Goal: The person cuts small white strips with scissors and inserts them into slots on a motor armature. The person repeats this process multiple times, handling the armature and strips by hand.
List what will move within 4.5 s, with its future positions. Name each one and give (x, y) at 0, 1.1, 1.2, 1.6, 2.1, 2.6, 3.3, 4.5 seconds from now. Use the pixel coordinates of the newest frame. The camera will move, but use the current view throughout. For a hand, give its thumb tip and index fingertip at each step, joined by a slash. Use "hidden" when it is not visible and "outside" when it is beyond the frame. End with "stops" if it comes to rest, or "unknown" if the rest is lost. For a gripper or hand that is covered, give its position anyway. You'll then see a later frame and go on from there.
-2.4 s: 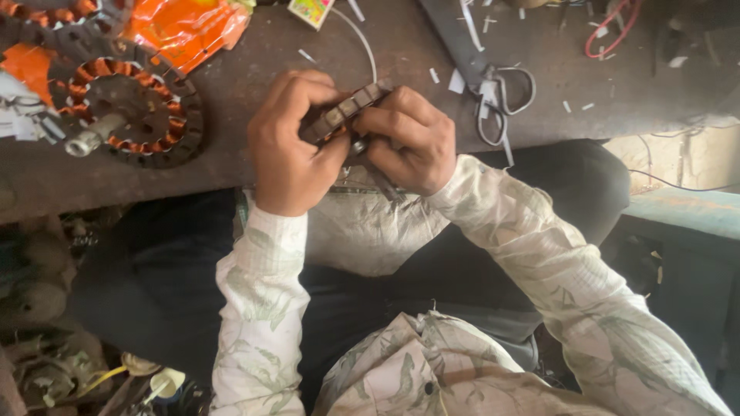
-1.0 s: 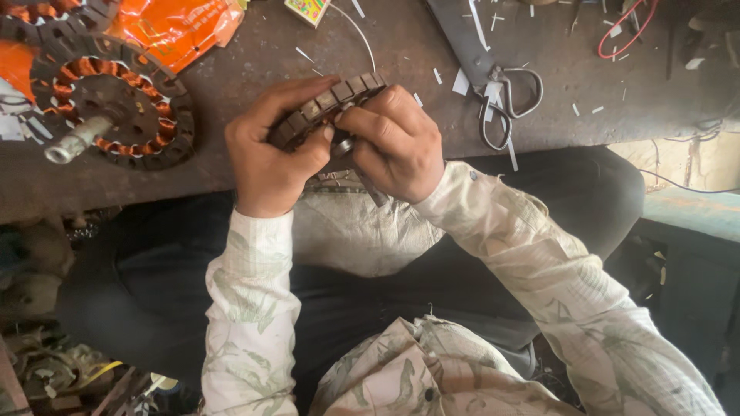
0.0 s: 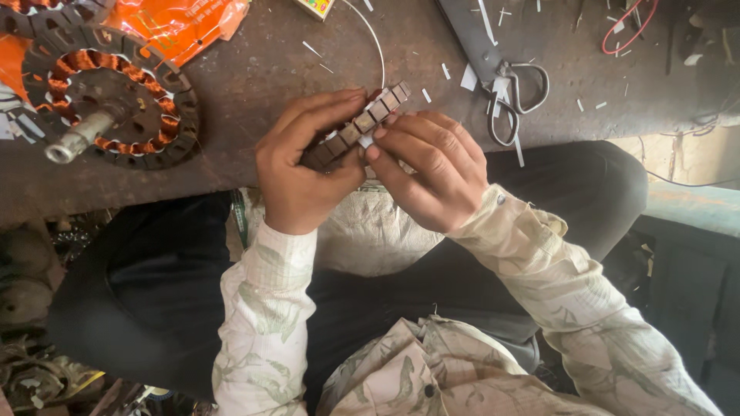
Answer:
right hand: (371, 150)/(374, 148) (391, 161)/(386, 149) (388, 156)/(387, 145) (386, 149)/(385, 145) (387, 147)/(386, 145) (392, 150)/(387, 145) (391, 151)/(392, 145) (393, 159)/(383, 147)

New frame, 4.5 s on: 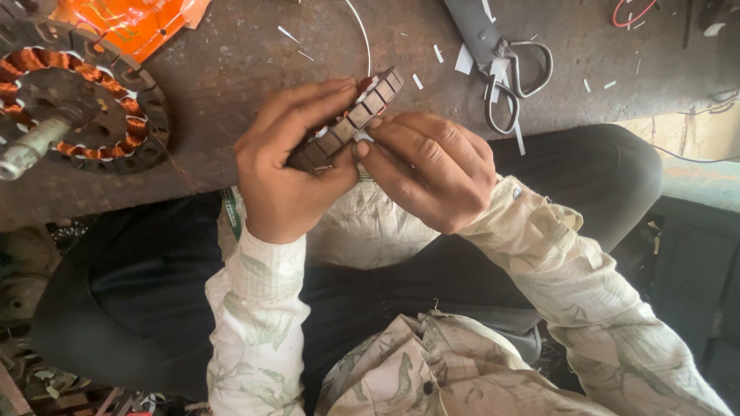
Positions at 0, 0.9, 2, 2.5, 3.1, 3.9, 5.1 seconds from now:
right hand: (379, 150)/(366, 139) (392, 151)/(385, 144) (382, 142)/(381, 138) (375, 139)/(373, 135) (382, 142)/(375, 131) (381, 135)/(377, 132) (375, 136)/(386, 126)

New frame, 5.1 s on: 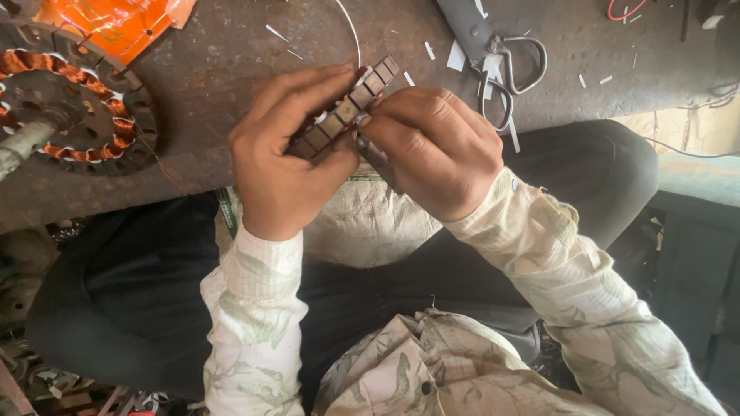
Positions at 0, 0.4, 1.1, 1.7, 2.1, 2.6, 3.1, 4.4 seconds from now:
copper-wound motor armature with shaft: (343, 110) (346, 110) (339, 105) (328, 105) (333, 108) (329, 108) (327, 97) (324, 97)
small white insulation strip: (358, 119) hidden hidden (341, 114) (344, 117) (343, 112) hidden hidden
left hand: (347, 133)/(344, 81) (344, 134)/(350, 83) (342, 124)/(341, 75) (352, 132)/(318, 75) (356, 127)/(332, 85) (352, 122)/(327, 83) (351, 112)/(324, 83) (333, 110)/(317, 84)
right hand: (364, 130)/(373, 119) (370, 133)/(370, 122) (371, 133)/(360, 113) (359, 115)/(362, 66) (357, 123)/(359, 69) (353, 116)/(354, 70) (349, 106)/(354, 67) (344, 103)/(352, 64)

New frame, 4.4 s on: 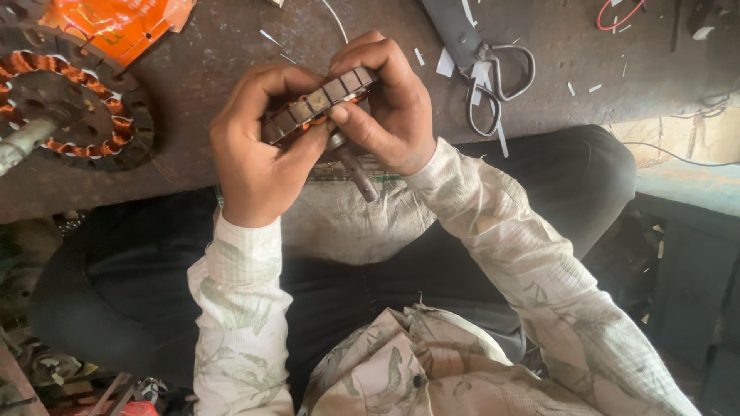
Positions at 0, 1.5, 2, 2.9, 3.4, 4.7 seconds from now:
copper-wound motor armature with shaft: (317, 106) (302, 140) (299, 147) (297, 153) (295, 132) (344, 128)
left hand: (325, 119)/(310, 94) (291, 141)/(275, 113) (303, 146)/(272, 123) (317, 185)/(296, 110) (297, 159)/(246, 83) (356, 136)/(339, 106)
right hand: (336, 112)/(345, 75) (316, 155)/(317, 110) (318, 158)/(313, 111) (318, 179)/(327, 153) (298, 215)/(327, 160) (393, 107)/(377, 85)

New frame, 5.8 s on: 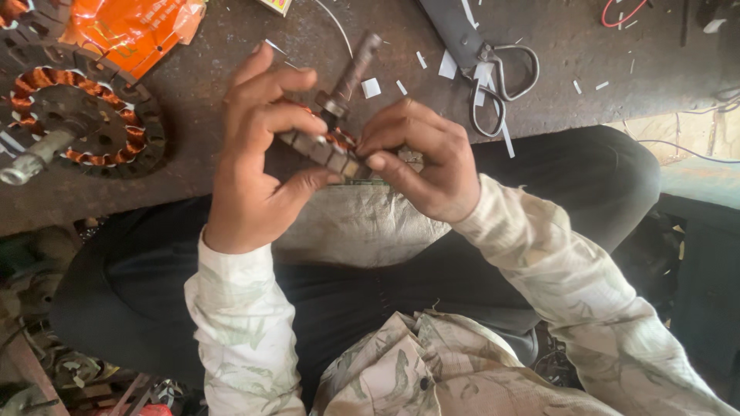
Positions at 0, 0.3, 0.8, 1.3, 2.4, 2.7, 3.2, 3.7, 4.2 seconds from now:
copper-wound motor armature with shaft: (323, 144) (325, 156) (339, 164) (335, 159) (366, 130) (371, 131) (323, 99) (323, 77) (328, 74)
left hand: (354, 175)/(321, 124) (340, 194)/(324, 175) (342, 196)/(342, 193) (349, 182)/(344, 157) (371, 133)/(363, 108) (390, 146)/(371, 116) (341, 108)/(287, 54) (298, 100)/(242, 38) (264, 90)/(254, 62)
right hand: (365, 157)/(364, 145) (367, 192)/(365, 174) (371, 194)/(377, 184) (366, 177)/(369, 166) (407, 94)/(385, 78) (409, 93)/(386, 78) (376, 76)/(362, 39) (385, 47)/(376, 12) (389, 49)/(391, 7)

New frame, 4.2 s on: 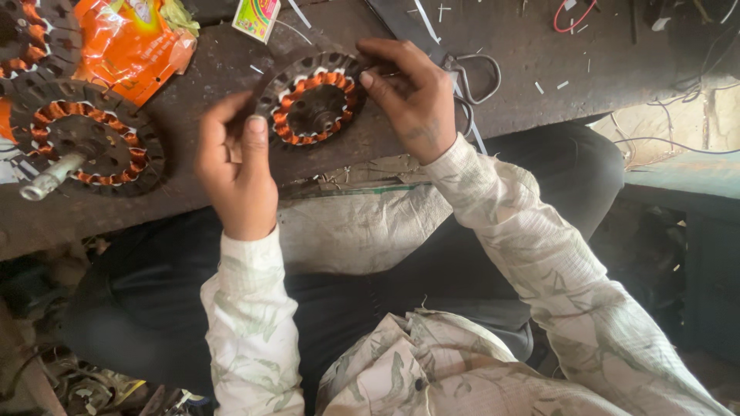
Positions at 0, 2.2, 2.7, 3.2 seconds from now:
copper-wound motor armature with shaft: (312, 102) hidden (284, 111) (271, 140)
right hand: (365, 77)/(363, 42) (242, 87)/(232, 41) (311, 96)/(296, 73) (309, 161)/(292, 109)

